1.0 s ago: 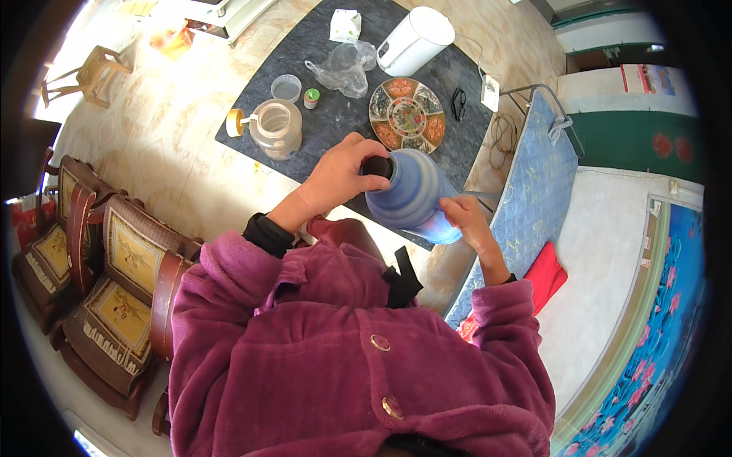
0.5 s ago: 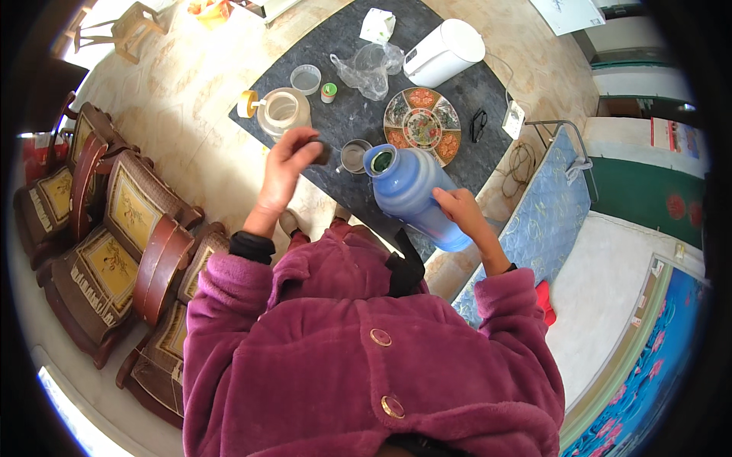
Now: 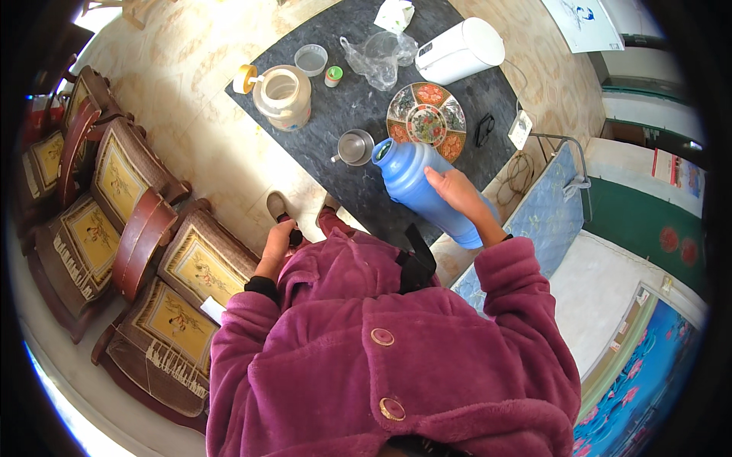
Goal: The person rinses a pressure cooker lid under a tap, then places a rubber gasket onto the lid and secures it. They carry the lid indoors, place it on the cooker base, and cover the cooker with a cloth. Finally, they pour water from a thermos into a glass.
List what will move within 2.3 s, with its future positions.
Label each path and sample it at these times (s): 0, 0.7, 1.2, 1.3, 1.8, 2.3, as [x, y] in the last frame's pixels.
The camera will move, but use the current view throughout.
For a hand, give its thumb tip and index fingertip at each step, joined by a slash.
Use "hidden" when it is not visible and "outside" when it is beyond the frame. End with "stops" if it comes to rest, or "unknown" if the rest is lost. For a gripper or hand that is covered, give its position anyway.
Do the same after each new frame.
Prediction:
left hand: [291, 218]/[297, 228] [300, 230]/[306, 234] [324, 198]/[322, 199] [330, 187]/[325, 181] [337, 162]/[329, 148] [345, 157]/[341, 152]
right hand: [426, 171]/[441, 192] [418, 161]/[437, 181] [417, 158]/[438, 178] [417, 157]/[439, 178] [421, 155]/[444, 176] [424, 153]/[448, 176]

